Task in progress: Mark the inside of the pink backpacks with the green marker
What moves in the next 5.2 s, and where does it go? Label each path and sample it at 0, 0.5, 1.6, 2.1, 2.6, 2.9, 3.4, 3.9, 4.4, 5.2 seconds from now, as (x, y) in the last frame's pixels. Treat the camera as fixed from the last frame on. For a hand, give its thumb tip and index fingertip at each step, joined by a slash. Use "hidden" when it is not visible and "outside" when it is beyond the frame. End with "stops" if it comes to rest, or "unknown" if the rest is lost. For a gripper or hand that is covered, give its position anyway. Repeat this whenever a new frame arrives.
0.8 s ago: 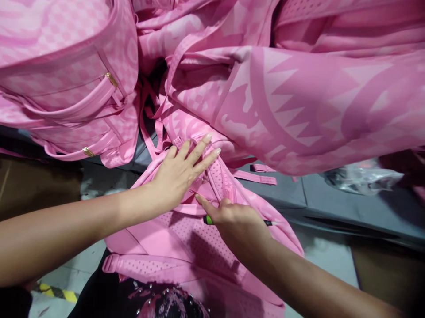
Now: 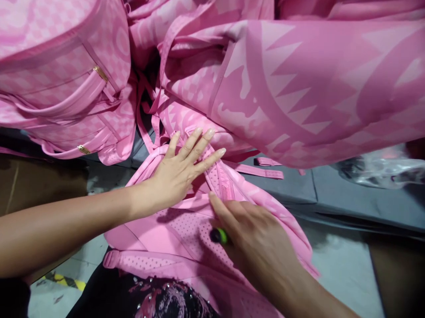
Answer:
green marker: (220, 236) (219, 207) (206, 212) (208, 211) (206, 211) (194, 216) (196, 215) (193, 209) (177, 204) (179, 206)
pink backpack: (206, 238) (206, 236) (197, 232) (199, 231) (203, 233) (217, 239) (221, 244) (217, 242) (216, 240) (207, 241)
left hand: (191, 177)/(224, 150) (185, 174)/(216, 144) (182, 171)/(213, 142) (183, 170)/(213, 141) (176, 179)/(203, 141) (167, 197)/(187, 143) (160, 174)/(189, 142) (155, 172)/(188, 140) (156, 171)/(189, 140) (159, 173)/(189, 141)
right hand: (223, 218)/(216, 197) (201, 204)/(198, 196) (194, 202)/(192, 195) (196, 202)/(193, 195) (196, 204)/(191, 195) (183, 212)/(176, 209) (186, 210)/(180, 200) (182, 206)/(180, 194) (168, 204)/(167, 189) (167, 202)/(167, 189)

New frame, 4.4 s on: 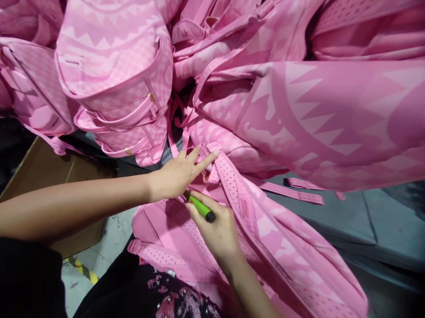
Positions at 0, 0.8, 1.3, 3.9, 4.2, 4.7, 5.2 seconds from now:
green marker: (200, 207) (202, 209) (203, 209) outside outside (267, 256) (222, 186)
pink backpack: (236, 247) (227, 247) (226, 246) hidden (250, 271) (209, 268) (205, 244)
black card: hidden hidden hidden outside (385, 266) (211, 231) (200, 184)
right hand: (192, 205)/(192, 192) (192, 203)/(192, 192) (192, 202)/(194, 193) outside outside (239, 229)/(230, 233) (228, 190)/(211, 183)

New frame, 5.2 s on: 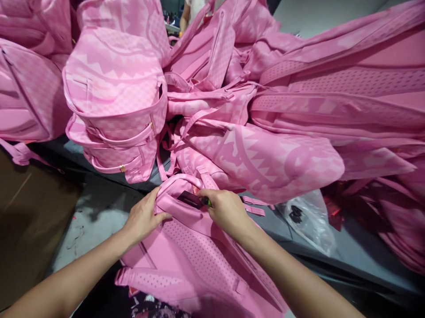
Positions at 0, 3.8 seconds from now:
green marker: (207, 201) (191, 123)
pink backpack: (196, 252) (86, 44)
left hand: (168, 213)/(161, 187) (132, 20)/(129, 44)
right hand: (212, 204)/(199, 198) (181, 92)/(181, 99)

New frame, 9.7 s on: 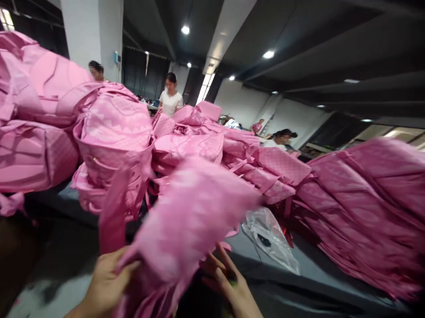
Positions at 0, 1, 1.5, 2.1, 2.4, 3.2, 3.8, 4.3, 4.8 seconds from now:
green marker: (232, 278) hidden hidden (231, 269) (230, 247) (246, 259) (261, 267) (265, 267) (262, 263)
pink backpack: (186, 230) (215, 284) (168, 245) (194, 245) (196, 231) (201, 248) (209, 249) (208, 242) (203, 234)
left hand: (142, 262)/(145, 257) (174, 267)/(156, 248) (146, 255)/(126, 243) (231, 246)/(231, 243) (219, 231)/(213, 224) (237, 254)/(226, 236) (231, 243)/(226, 236) (231, 244)/(227, 243) (230, 241)/(229, 243)

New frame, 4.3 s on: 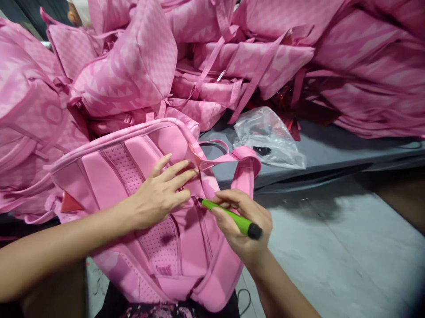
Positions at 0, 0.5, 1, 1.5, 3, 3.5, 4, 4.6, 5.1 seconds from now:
green marker: (230, 218) (231, 209) (233, 203) (234, 202) hidden (173, 223) (159, 241) (172, 210) (171, 208)
pink backpack: (149, 212) (143, 204) (139, 202) (140, 202) (112, 291) (147, 267) (147, 254) (154, 240) (155, 233)
left hand: (187, 198)/(184, 196) (184, 195)/(186, 196) (185, 194)/(186, 195) (186, 193)/(186, 194) (167, 284)/(119, 249) (120, 184)/(128, 165) (151, 208)/(152, 160) (155, 188)/(159, 163) (155, 187)/(159, 163)
right hand: (211, 206)/(215, 199) (200, 190)/(204, 201) (200, 187)/(204, 200) (200, 185)/(204, 200) unknown

